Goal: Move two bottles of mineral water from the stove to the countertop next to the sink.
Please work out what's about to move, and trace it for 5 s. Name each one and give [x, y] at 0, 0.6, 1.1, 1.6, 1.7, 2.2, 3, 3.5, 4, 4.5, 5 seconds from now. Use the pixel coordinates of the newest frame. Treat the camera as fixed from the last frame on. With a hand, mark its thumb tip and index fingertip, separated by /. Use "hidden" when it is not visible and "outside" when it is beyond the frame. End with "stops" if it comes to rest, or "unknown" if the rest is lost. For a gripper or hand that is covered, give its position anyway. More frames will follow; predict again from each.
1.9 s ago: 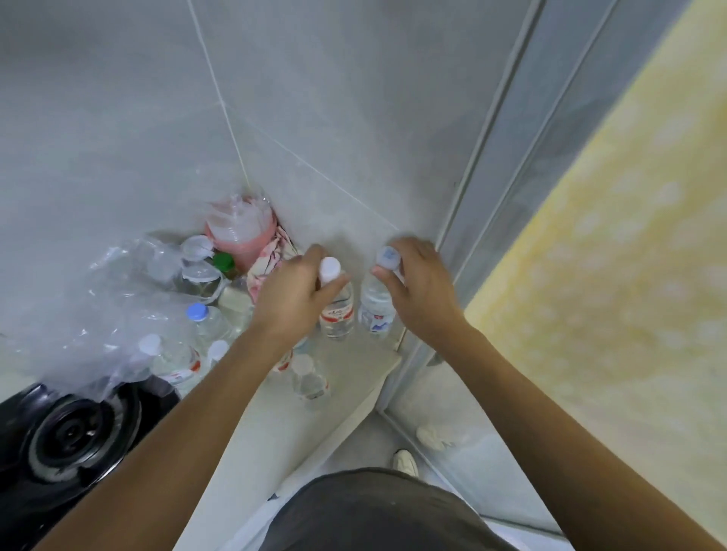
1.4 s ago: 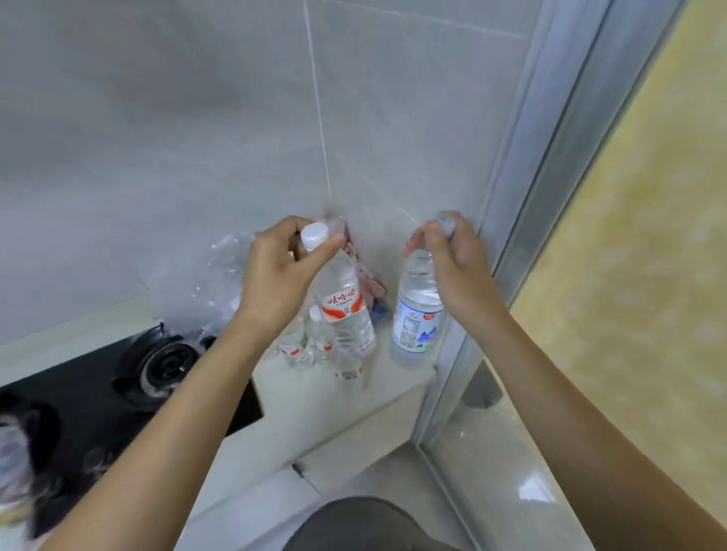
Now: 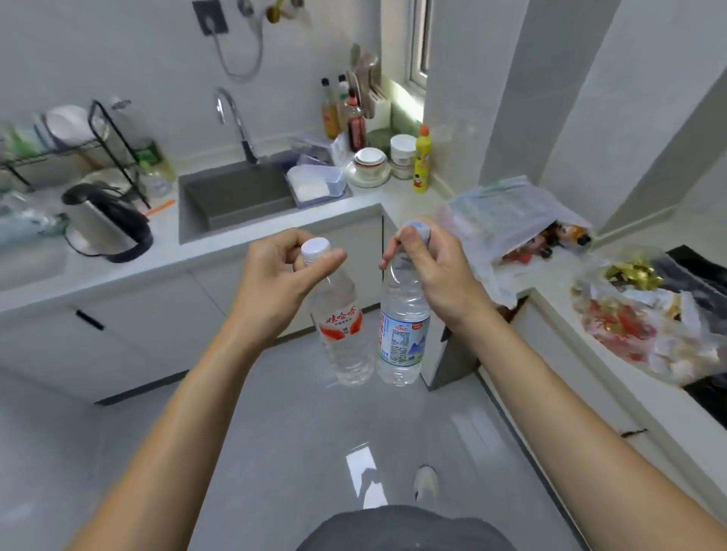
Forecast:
white-capped water bottle with red label: [338, 317] [131, 262] outside outside outside outside outside outside outside outside outside
water bottle with pale cap and blue picture label: [403, 316] [179, 229] outside outside outside outside outside outside outside [2, 221] [7, 219]
left hand: [344, 255]/[328, 263] [87, 214]/[80, 223] outside outside outside outside outside outside outside outside outside
right hand: [404, 225]/[392, 253] [128, 179]/[138, 203] outside outside outside outside outside outside outside outside outside/[8, 200]

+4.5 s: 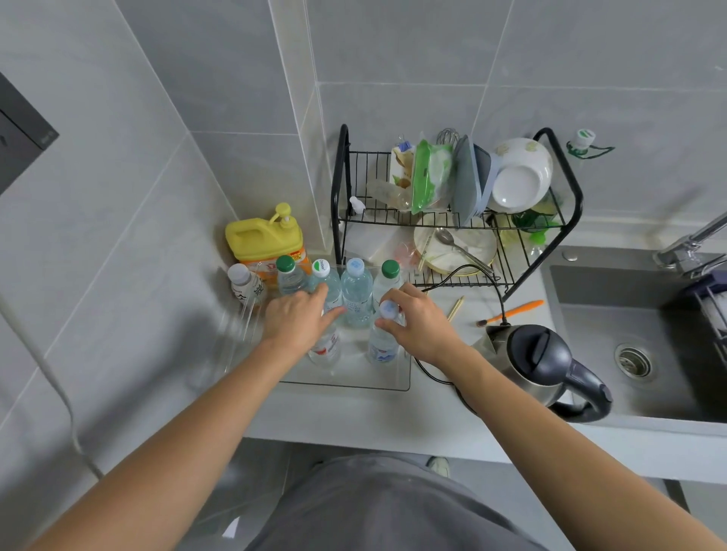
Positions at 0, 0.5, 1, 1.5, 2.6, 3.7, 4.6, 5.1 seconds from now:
white-capped water bottle with red label: [324, 342] [322, 337] [337, 330] [347, 321] [353, 319] [348, 320] [475, 435] hidden
water bottle with pale cap and blue picture label: [385, 336] [385, 329] [386, 321] [381, 322] [385, 322] [378, 323] [502, 433] hidden
left hand: [344, 310]/[315, 302] [343, 313]/[318, 303] [357, 314]/[338, 305] [360, 309]/[348, 303] [363, 311]/[358, 300] [354, 313]/[359, 289] outside unknown
right hand: [378, 321]/[383, 305] [383, 309]/[392, 294] [386, 309]/[389, 291] [390, 311]/[387, 293] [380, 308]/[393, 291] [378, 314]/[393, 292] outside unknown

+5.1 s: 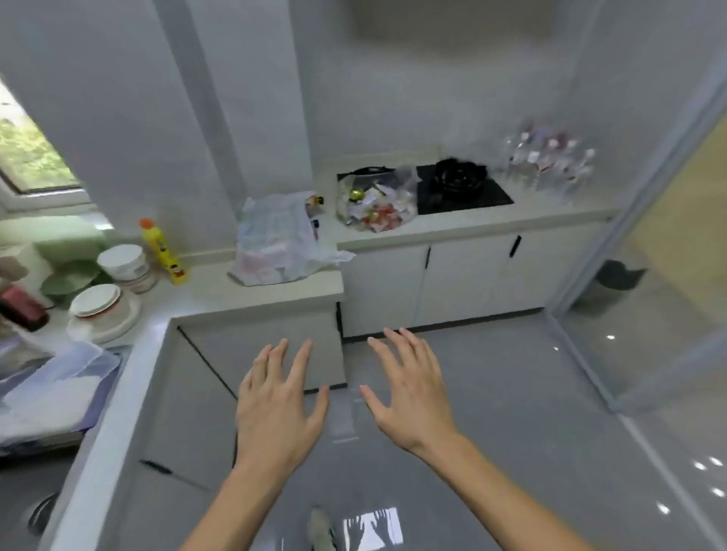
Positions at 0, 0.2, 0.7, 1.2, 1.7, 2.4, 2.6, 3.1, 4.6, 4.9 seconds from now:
clear water bottle with dark blue cap: hidden hidden [535, 155] [535, 155] [535, 155] [535, 154] [532, 156] [534, 158] [553, 113] [540, 141]
light blue Bonjour Forêt water bottle: hidden hidden [577, 153] [577, 153] [577, 153] [574, 153] [574, 154] [573, 157] [592, 93] [571, 119]
left hand: [327, 386]/[308, 345] [406, 315]/[394, 285] [504, 201]/[501, 180] [576, 160]/[571, 145] [557, 145]/[554, 134] [545, 143]/[538, 136] [545, 148]/[537, 141] [544, 150]/[540, 142] [563, 83]/[567, 80] [554, 101]/[544, 107]
right hand: [363, 383]/[373, 338] [440, 315]/[451, 288] [533, 216]/[548, 207] [594, 169]/[602, 161] [593, 145]/[599, 142] [576, 159]/[576, 152] [573, 160]/[572, 155] [571, 165]/[570, 156] [589, 81]/[581, 81] [565, 106]/[554, 108]

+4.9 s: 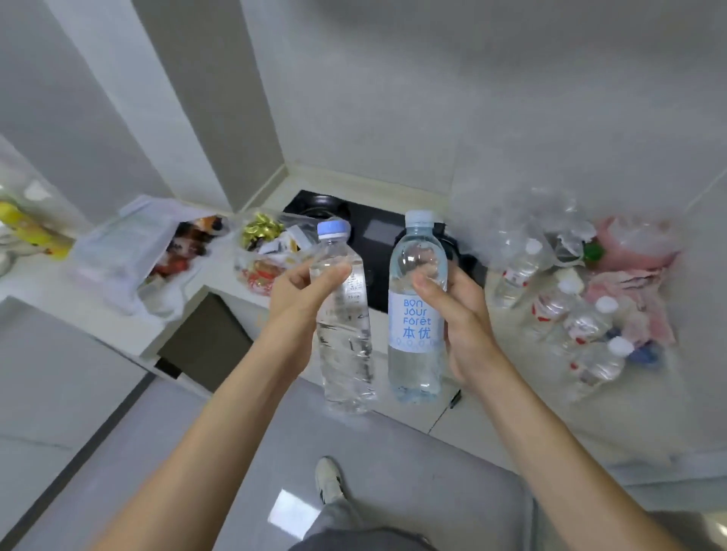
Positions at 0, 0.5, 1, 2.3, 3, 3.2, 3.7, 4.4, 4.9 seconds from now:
clear water bottle with dark blue cap: [343, 320] outside outside hidden hidden hidden outside hidden hidden
light blue Bonjour Forêt water bottle: [417, 311] outside outside hidden hidden outside outside outside outside
left hand: [350, 266]/[354, 262] outside outside unknown
right hand: [415, 277]/[410, 265] outside outside unknown

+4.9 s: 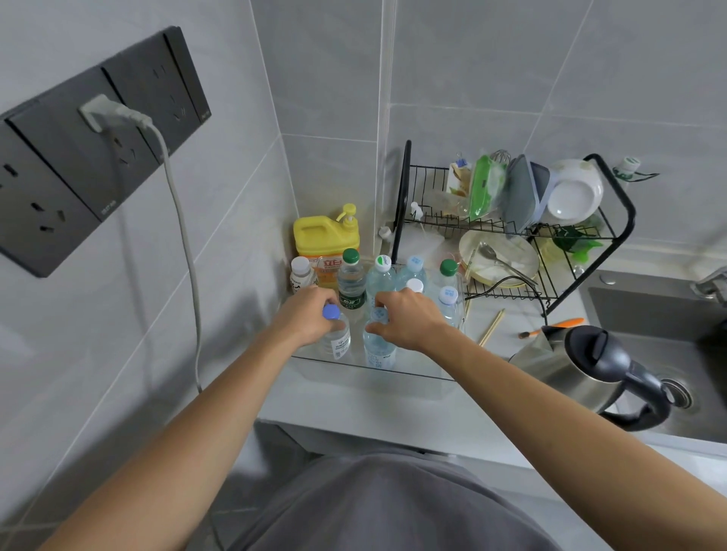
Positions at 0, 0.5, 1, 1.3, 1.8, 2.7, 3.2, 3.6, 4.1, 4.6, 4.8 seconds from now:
clear water bottle with dark blue cap: [336, 334] [338, 321] [346, 309] [346, 307] [346, 305] [369, 298] [388, 293] hidden hidden hidden hidden
light blue Bonjour Forêt water bottle: [381, 340] [375, 323] [374, 314] [376, 312] [376, 312] [386, 307] [386, 307] hidden hidden hidden hidden
left hand: [344, 326]/[332, 316] [337, 310]/[336, 300] [345, 293]/[345, 289] [343, 293]/[343, 291] [341, 291]/[346, 287] [386, 266]/[370, 237] [637, 345]/[634, 300] outside unknown
right hand: [366, 325]/[382, 306] [366, 303]/[384, 290] [370, 289]/[384, 275] [373, 290]/[383, 273] [369, 290]/[382, 272] [420, 285]/[426, 247] [677, 388]/outside outside unknown

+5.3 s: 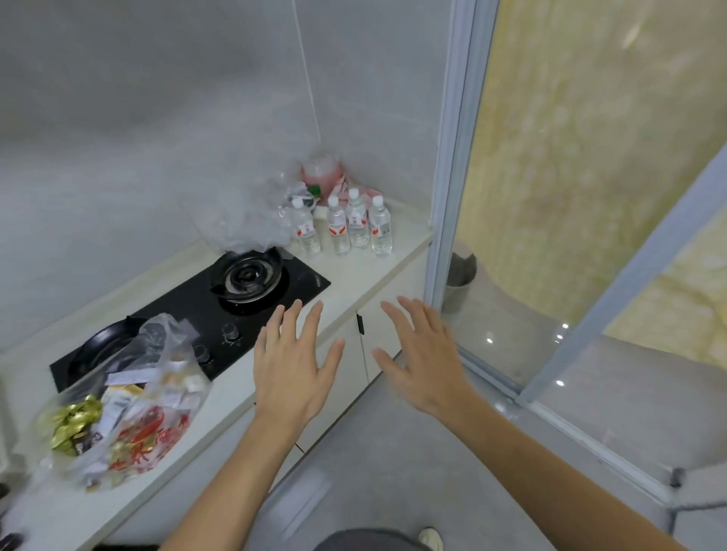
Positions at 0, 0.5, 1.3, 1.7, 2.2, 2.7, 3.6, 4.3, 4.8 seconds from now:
white-capped water bottle with red label: [338, 226] [338, 226] [335, 221] [337, 226] [339, 235] [346, 237] [321, 501] outside hidden
white-capped water bottle with red label: [381, 226] [381, 226] [380, 220] [381, 223] [385, 220] [373, 210] [313, 421] outside hidden
left hand: [339, 339]/[316, 306] [358, 252]/[342, 236] [346, 223]/[329, 210] [351, 226]/[333, 217] [354, 236]/[339, 227] [352, 220]/[340, 230] [269, 505]/[293, 483] unknown
right hand: [377, 347]/[387, 305] [375, 256]/[381, 228] [370, 231]/[384, 215] [378, 235]/[381, 218] [375, 229]/[384, 216] [368, 207]/[365, 205] [271, 420]/[273, 441] unknown

